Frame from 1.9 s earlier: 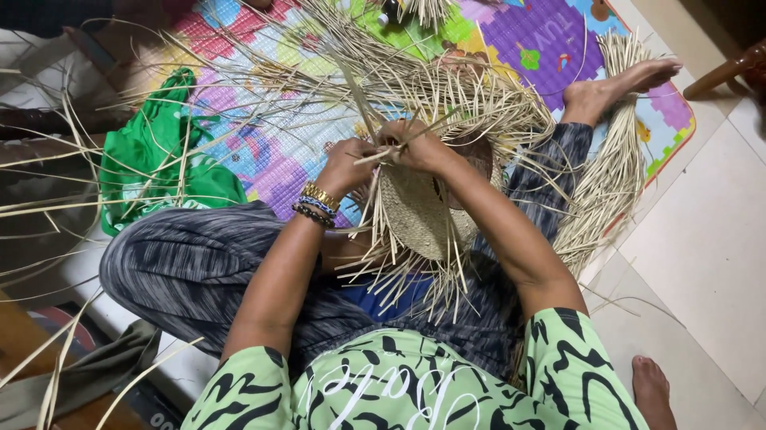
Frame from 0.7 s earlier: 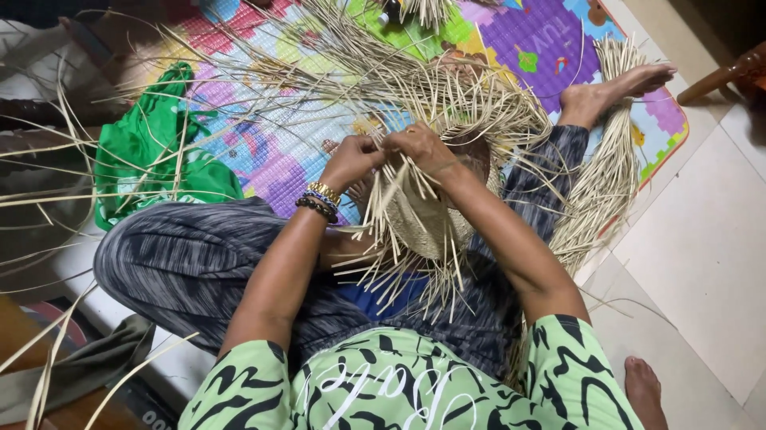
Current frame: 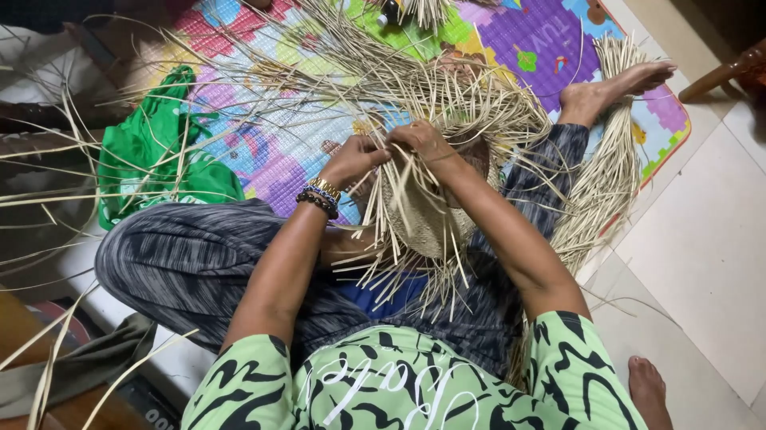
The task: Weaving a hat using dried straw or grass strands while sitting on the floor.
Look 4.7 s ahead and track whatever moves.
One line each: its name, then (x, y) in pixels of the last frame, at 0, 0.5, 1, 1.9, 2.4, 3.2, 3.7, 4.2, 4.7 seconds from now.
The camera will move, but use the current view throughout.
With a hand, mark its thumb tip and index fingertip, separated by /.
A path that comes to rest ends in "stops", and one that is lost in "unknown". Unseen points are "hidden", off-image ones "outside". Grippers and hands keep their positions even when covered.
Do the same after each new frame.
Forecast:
left hand: (390, 155)/(385, 162) (384, 154)/(376, 161) (390, 153)/(387, 156) (399, 153)/(384, 148) (394, 146)/(388, 145) (403, 149)/(395, 148) (401, 146)/(394, 144) (405, 147)/(393, 137) (406, 144)/(397, 146)
right hand: (387, 151)/(387, 148) (396, 166)/(391, 154) (393, 145)/(393, 137) (399, 156)/(402, 151) (407, 162)/(403, 153) (408, 165)/(406, 153) (406, 155)/(403, 151) (406, 141)/(409, 139) (410, 138)/(412, 132)

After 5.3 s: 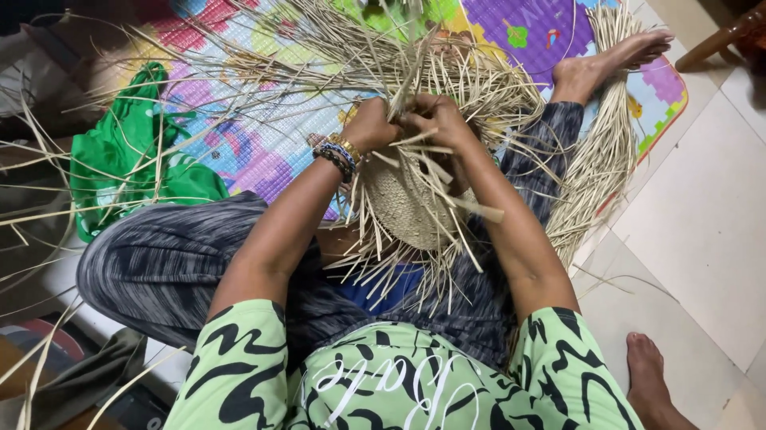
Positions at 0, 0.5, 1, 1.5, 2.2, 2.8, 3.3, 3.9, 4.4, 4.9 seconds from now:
left hand: (403, 130)/(391, 129) (404, 129)/(392, 126) (402, 122)/(394, 125) (408, 128)/(401, 130) (408, 124)/(381, 132) (373, 83)/(368, 113) (344, 161)/(325, 167) (287, 189)/(288, 192) (287, 190)/(286, 195) (327, 118)/(331, 114)
right hand: (405, 120)/(406, 109) (418, 126)/(408, 123) (426, 135)/(416, 133) (421, 123)/(424, 116) (397, 124)/(411, 120) (376, 198)/(356, 177) (342, 101)/(333, 103) (308, 181)/(305, 176) (319, 167)/(315, 168) (342, 112)/(338, 93)

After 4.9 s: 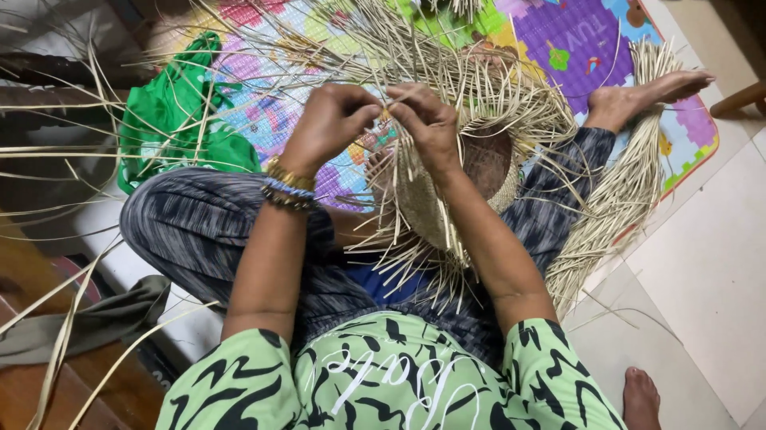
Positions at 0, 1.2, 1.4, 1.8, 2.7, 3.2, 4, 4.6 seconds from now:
left hand: (377, 112)/(381, 110) (385, 140)/(380, 146) (378, 140)/(378, 147) (383, 142)/(381, 146) (399, 143)/(395, 148) (403, 142)/(396, 148) (399, 145)/(393, 147) (395, 143)/(391, 146)
right hand: (391, 109)/(390, 91) (403, 128)/(393, 141) (381, 167)/(387, 163) (361, 203)/(378, 177) (444, 136)/(456, 135) (430, 156)/(438, 139) (485, 119)/(485, 126) (538, 105)/(539, 115)

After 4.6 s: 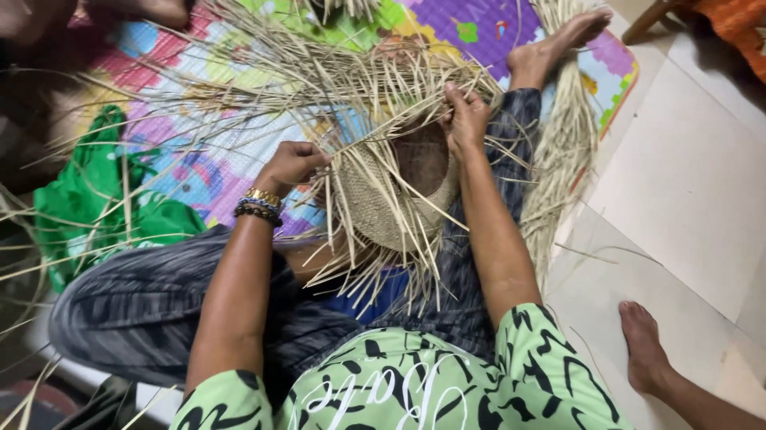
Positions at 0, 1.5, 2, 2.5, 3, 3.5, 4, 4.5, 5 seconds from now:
left hand: (327, 162)/(324, 166) (334, 158)/(329, 163) (334, 153)/(330, 162) (179, 84)/(186, 80) (317, 158)/(314, 172) (331, 162)/(330, 165) (329, 156)/(332, 162) (333, 163)/(336, 170) (339, 160)/(342, 165)
right hand: (451, 84)/(455, 93) (343, 173)/(332, 159) (331, 171)/(332, 166) (339, 166)/(334, 164) (334, 172)/(335, 168) (339, 170)/(332, 157) (347, 171)/(340, 164) (340, 162)/(339, 156) (334, 146)/(335, 136)

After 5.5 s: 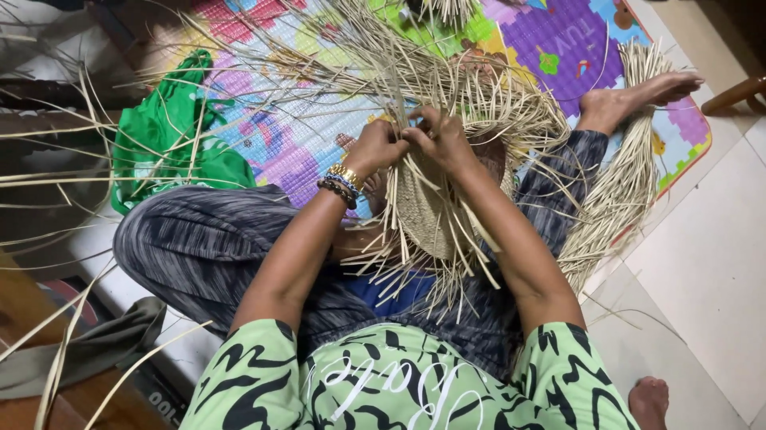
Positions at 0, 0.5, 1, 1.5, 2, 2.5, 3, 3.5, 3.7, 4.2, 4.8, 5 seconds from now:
left hand: (408, 149)/(404, 155) (413, 149)/(401, 156) (418, 154)/(408, 159) (421, 152)/(407, 154) (421, 150)/(414, 146) (424, 153)/(420, 150) (422, 153)/(418, 156) (435, 146)/(420, 148) (430, 148)/(423, 152) (425, 144)/(417, 145) (415, 124)/(384, 130) (401, 113)/(387, 135)
right hand: (407, 133)/(409, 128) (430, 181)/(415, 152) (421, 152)/(420, 150) (431, 175)/(420, 149) (429, 175)/(421, 156) (426, 145)/(427, 138) (424, 137)/(424, 132) (435, 142)/(428, 139) (430, 134)/(434, 132) (419, 189)/(426, 188) (374, 193)/(429, 113) (377, 193)/(413, 118)

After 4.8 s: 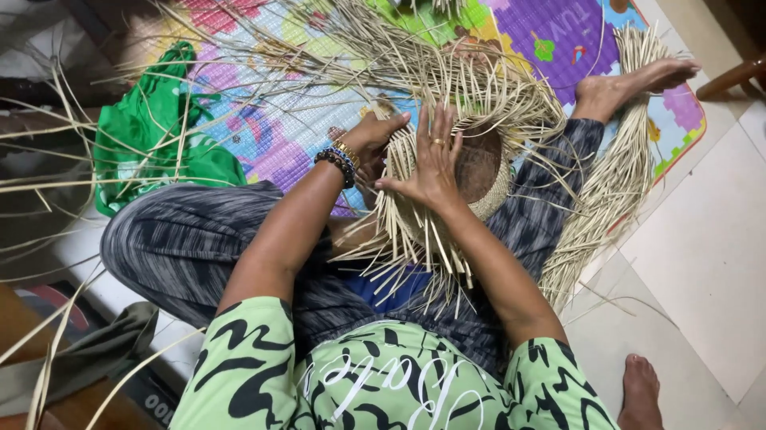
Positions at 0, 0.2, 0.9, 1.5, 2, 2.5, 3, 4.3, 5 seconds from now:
partly woven straw hat: (444, 178) (439, 181) (438, 182) (438, 182) (435, 185) (441, 179) (438, 184) (448, 165) (439, 153)
left hand: (411, 112)/(380, 119) (396, 101)/(382, 124) (314, 181)/(313, 185) (303, 162)/(306, 162) (364, 84)/(364, 64) (388, 129)/(373, 155) (407, 136)/(377, 160) (408, 109)/(378, 97) (394, 93)/(374, 82)
right hand: (370, 184)/(424, 100) (374, 183)/(408, 106) (321, 182)/(317, 178) (323, 172)/(320, 170) (384, 118)/(382, 117) (363, 189)/(365, 184) (359, 203)/(363, 197) unknown

